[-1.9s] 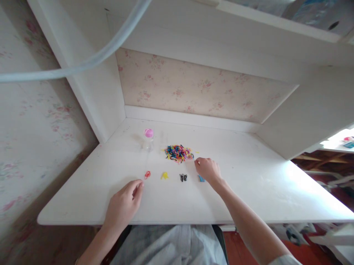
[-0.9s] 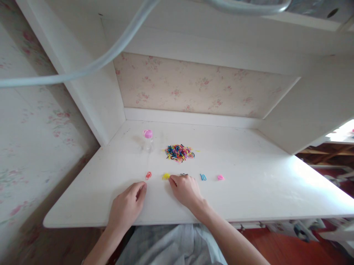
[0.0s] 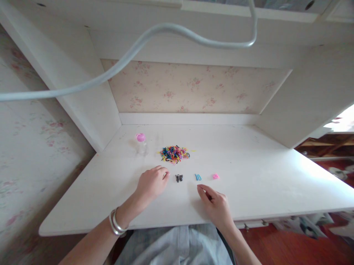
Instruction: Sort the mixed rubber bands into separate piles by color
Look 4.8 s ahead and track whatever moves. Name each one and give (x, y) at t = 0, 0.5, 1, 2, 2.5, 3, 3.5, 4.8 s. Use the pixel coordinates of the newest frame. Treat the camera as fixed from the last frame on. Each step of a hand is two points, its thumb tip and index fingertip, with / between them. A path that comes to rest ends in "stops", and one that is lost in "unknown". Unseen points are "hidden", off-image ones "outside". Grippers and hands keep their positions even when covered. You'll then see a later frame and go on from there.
left hand: (167, 174)/(167, 176) (175, 163)/(173, 165) (167, 160)/(165, 161) (213, 172)/(208, 174) (212, 173)/(209, 177) (147, 175)/(147, 177) (143, 184)/(141, 192) (146, 185)/(145, 191)
right hand: (200, 188)/(196, 189) (199, 191)/(193, 191) (198, 192)/(193, 192) (199, 194)/(197, 202) (198, 193)/(195, 199) (188, 181)/(184, 184) (168, 161)/(172, 164) (218, 177)/(216, 174)

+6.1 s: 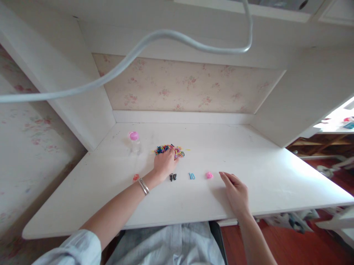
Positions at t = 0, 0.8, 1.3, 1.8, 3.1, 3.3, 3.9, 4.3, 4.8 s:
blue rubber band: hidden hidden hidden (165, 151) (185, 174) (188, 176) (188, 176) (187, 174) (186, 174)
left hand: (179, 157)/(175, 153) (169, 152)/(168, 154) (165, 149)/(165, 153) (165, 151)/(165, 152) (185, 171)/(187, 174) (189, 172)/(191, 176) (180, 166)/(181, 168) (148, 175)/(150, 177) (131, 183)/(134, 182)
right hand: (222, 174)/(219, 173) (222, 174)/(218, 174) (221, 174)/(218, 174) (220, 173)/(216, 173) (210, 179)/(208, 177) (208, 180)/(206, 177) (202, 180)/(199, 181) (188, 176)/(191, 177) (187, 174)/(191, 172)

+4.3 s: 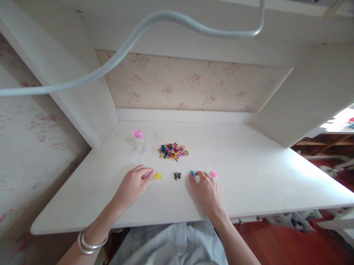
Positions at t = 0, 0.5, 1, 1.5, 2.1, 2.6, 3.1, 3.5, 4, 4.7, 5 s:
yellow rubber band: hidden hidden hidden hidden (179, 149) (183, 146) (187, 146) (161, 171) (158, 174) hidden hidden
left hand: (153, 173)/(155, 175) (136, 181)/(138, 180) (136, 182)/(139, 181) (137, 181)/(139, 180) (137, 182)/(139, 181) (136, 182)/(139, 181) (137, 182)/(139, 181) (137, 182)/(140, 181) (137, 181)/(139, 180) (169, 156)/(169, 157) (171, 155)/(171, 156)
right hand: (193, 175)/(195, 176) (191, 173)/(195, 171) (193, 172)/(192, 175) (185, 156)/(182, 154) (181, 150)/(179, 152) (185, 146)/(186, 151) (190, 145)/(189, 148) (164, 170)/(165, 173) (159, 177)/(163, 182) (199, 188)/(201, 198) (199, 188)/(202, 200)

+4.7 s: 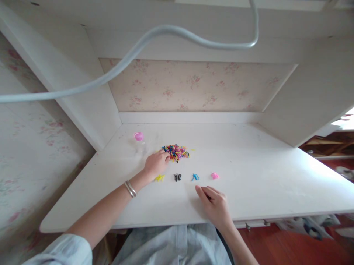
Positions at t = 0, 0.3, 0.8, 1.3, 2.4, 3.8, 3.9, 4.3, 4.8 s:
left hand: (169, 158)/(170, 159) (171, 157)/(171, 157) (168, 155)/(169, 157) (169, 158)/(169, 158) (161, 154)/(162, 155) (159, 153)/(160, 156) (160, 154)/(160, 158) (163, 154)/(165, 159) (156, 156)/(160, 160)
right hand: (198, 190)/(201, 201) (198, 190)/(201, 202) (198, 190)/(200, 203) (198, 191)/(200, 203) (197, 191)/(199, 203) (195, 192)/(197, 202) (195, 189)/(196, 200) (168, 163)/(169, 161) (161, 160)/(160, 161)

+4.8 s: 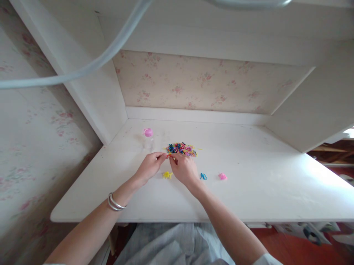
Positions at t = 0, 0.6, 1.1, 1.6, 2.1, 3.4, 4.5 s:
red rubber band: (169, 156) (162, 171) (149, 173) hidden hidden hidden hidden
left hand: (168, 153)/(169, 158) (144, 171)/(144, 173) (143, 174)/(145, 178) (143, 173)/(145, 176) (158, 168)/(158, 170) (163, 166)/(162, 168) (146, 182)/(146, 181)
right hand: (172, 157)/(170, 158) (165, 170)/(162, 172) (148, 174)/(154, 172) (166, 174)/(163, 180) (214, 189)/(211, 192) (212, 190)/(208, 192) (204, 167)/(202, 168)

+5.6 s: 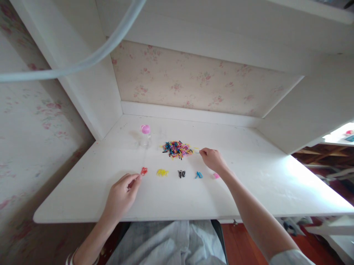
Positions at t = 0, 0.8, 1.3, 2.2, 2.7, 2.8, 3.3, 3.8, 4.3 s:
blue rubber band: (197, 152) (201, 175) (201, 175) hidden hidden hidden hidden hidden hidden
yellow rubber band: hidden hidden hidden hidden hidden hidden (164, 163) (163, 171) hidden
left hand: (140, 179)/(141, 180) (143, 180)/(143, 180) (143, 180)/(143, 179) (170, 167)/(168, 168) (173, 158)/(172, 160) (172, 157)/(171, 158) (162, 163)/(161, 164) (161, 175)/(161, 177) (151, 182)/(151, 180)
right hand: (202, 152)/(201, 155) (205, 178)/(202, 183) (199, 177)/(201, 175) (212, 186)/(209, 189) (210, 186)/(208, 189) (211, 187)/(207, 189) (210, 187)/(207, 190) (210, 187)/(207, 189) (209, 183)/(205, 188)

